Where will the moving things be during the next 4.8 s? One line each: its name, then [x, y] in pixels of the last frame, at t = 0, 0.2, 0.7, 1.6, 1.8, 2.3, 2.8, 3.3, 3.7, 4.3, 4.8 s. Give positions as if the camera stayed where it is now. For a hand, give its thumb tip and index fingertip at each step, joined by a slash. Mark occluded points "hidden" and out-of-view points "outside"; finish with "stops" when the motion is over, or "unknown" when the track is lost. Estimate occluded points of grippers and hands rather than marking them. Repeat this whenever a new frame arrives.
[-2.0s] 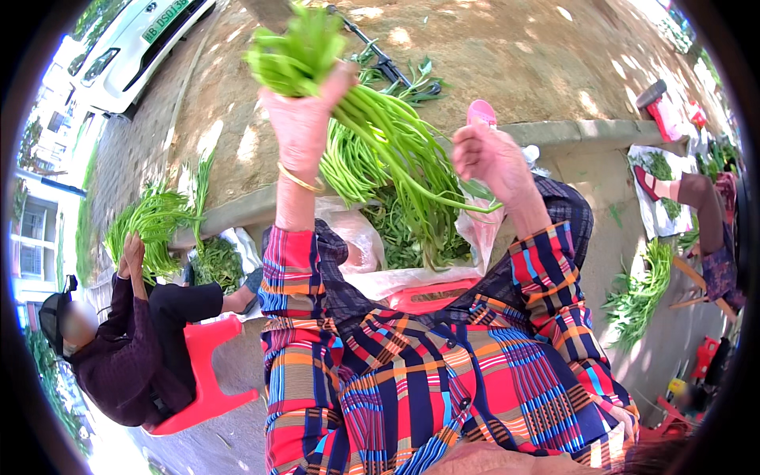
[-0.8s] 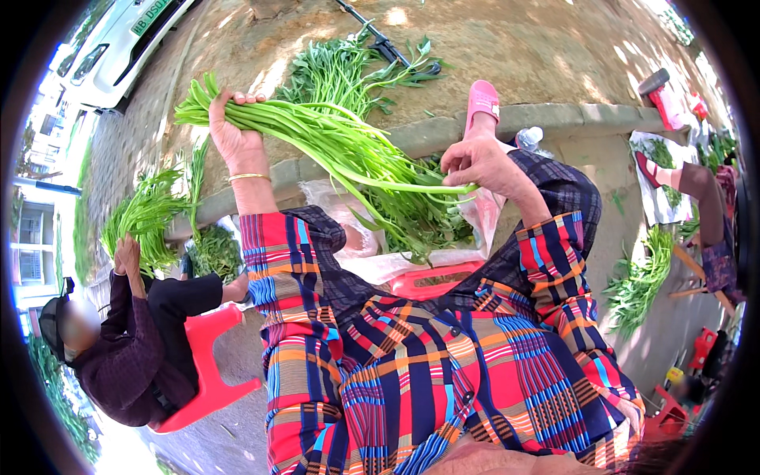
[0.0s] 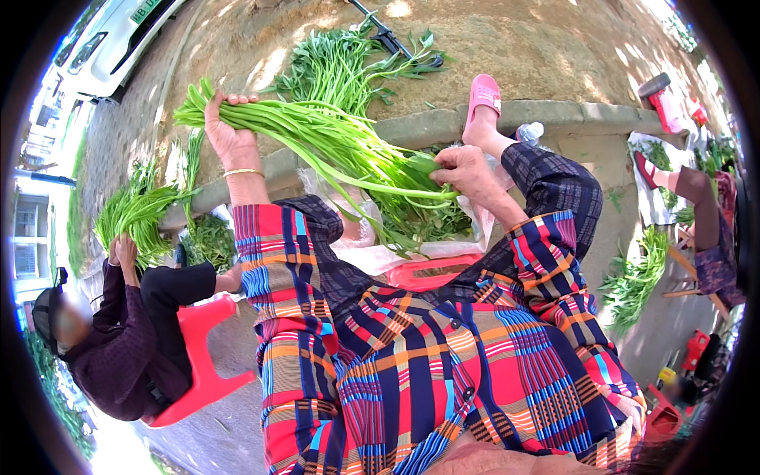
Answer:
right hand: [433, 176]/[436, 172] [447, 168]/[446, 167] [464, 162]/[451, 157] [456, 172]/[451, 162] [435, 196]/[432, 176] [437, 192]/[436, 191] [453, 180]/[441, 182] [439, 183]/[431, 163] [423, 195]/[418, 192] [441, 184]/[429, 184] [433, 177]/[427, 171]

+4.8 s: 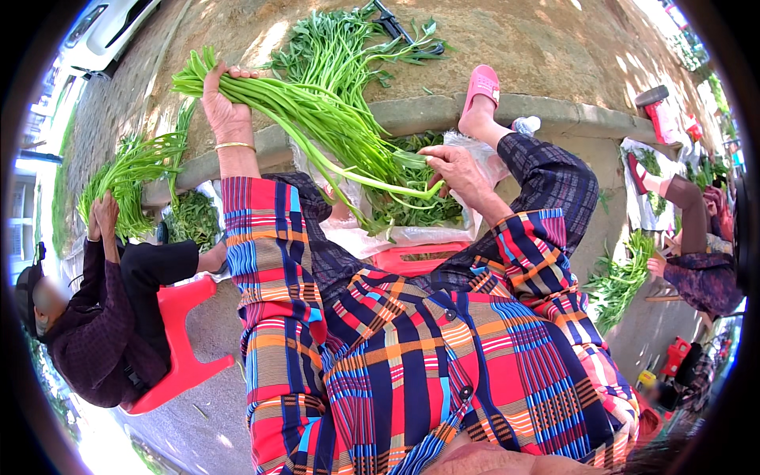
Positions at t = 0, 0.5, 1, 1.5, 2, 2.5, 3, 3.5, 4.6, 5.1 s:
left hand: [221, 62]/[223, 70] [224, 62]/[226, 70] [224, 61]/[226, 69] [226, 60]/[227, 67] [227, 59]/[228, 67] [231, 57]/[232, 65] [226, 62]/[229, 67] [229, 60]/[230, 66] [235, 57]/[237, 63] [240, 56]/[241, 65]
right hand: [429, 162]/[422, 155] [429, 162]/[420, 164] [421, 179]/[422, 184] [434, 170]/[424, 172] [416, 170]/[412, 166] [431, 163]/[422, 160] [419, 167]/[419, 171] [415, 173]/[413, 180] [410, 167]/[409, 166] [418, 168]/[419, 177]

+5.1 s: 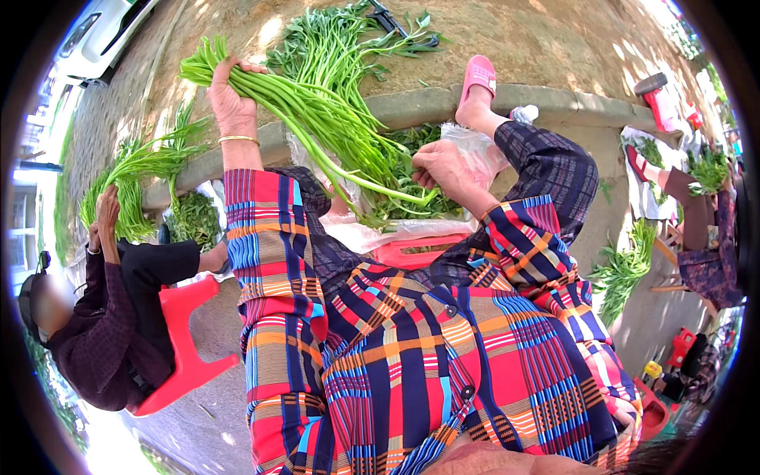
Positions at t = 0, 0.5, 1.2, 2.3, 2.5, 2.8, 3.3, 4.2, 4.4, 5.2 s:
left hand: [232, 55]/[234, 64] [226, 57]/[229, 63] [232, 55]/[236, 60] [237, 53]/[240, 59] [233, 54]/[235, 59] [235, 54]/[236, 58] [238, 52]/[240, 56] [239, 52]/[241, 53] [239, 51]/[241, 52] [255, 49]/[252, 53]
right hand: [416, 161]/[417, 170] [424, 155]/[419, 152] [416, 173]/[417, 175] [413, 162]/[417, 163] [418, 160]/[415, 158] [408, 154]/[404, 153] [402, 163]/[401, 165] [402, 162]/[398, 159] [404, 156]/[401, 159] [440, 124]/[440, 115]

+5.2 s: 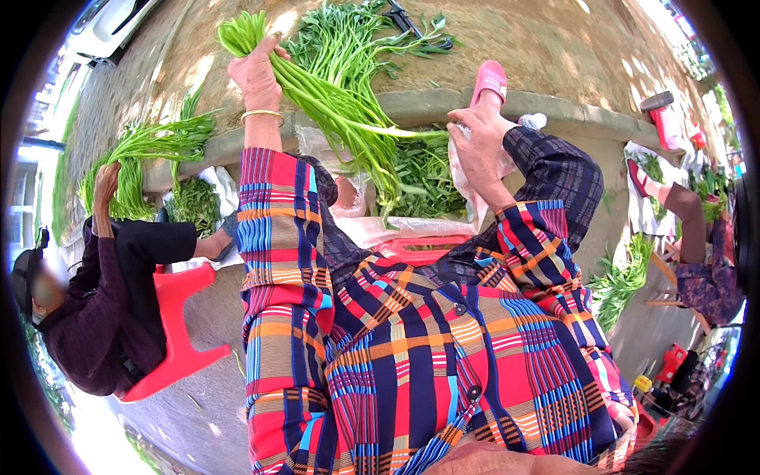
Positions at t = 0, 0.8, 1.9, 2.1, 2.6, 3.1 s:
right hand: [454, 124]/[454, 115] [405, 152]/[415, 138] [410, 152]/[409, 157] [417, 168]/[414, 174] [429, 180]/[421, 185] [423, 171]/[426, 170]

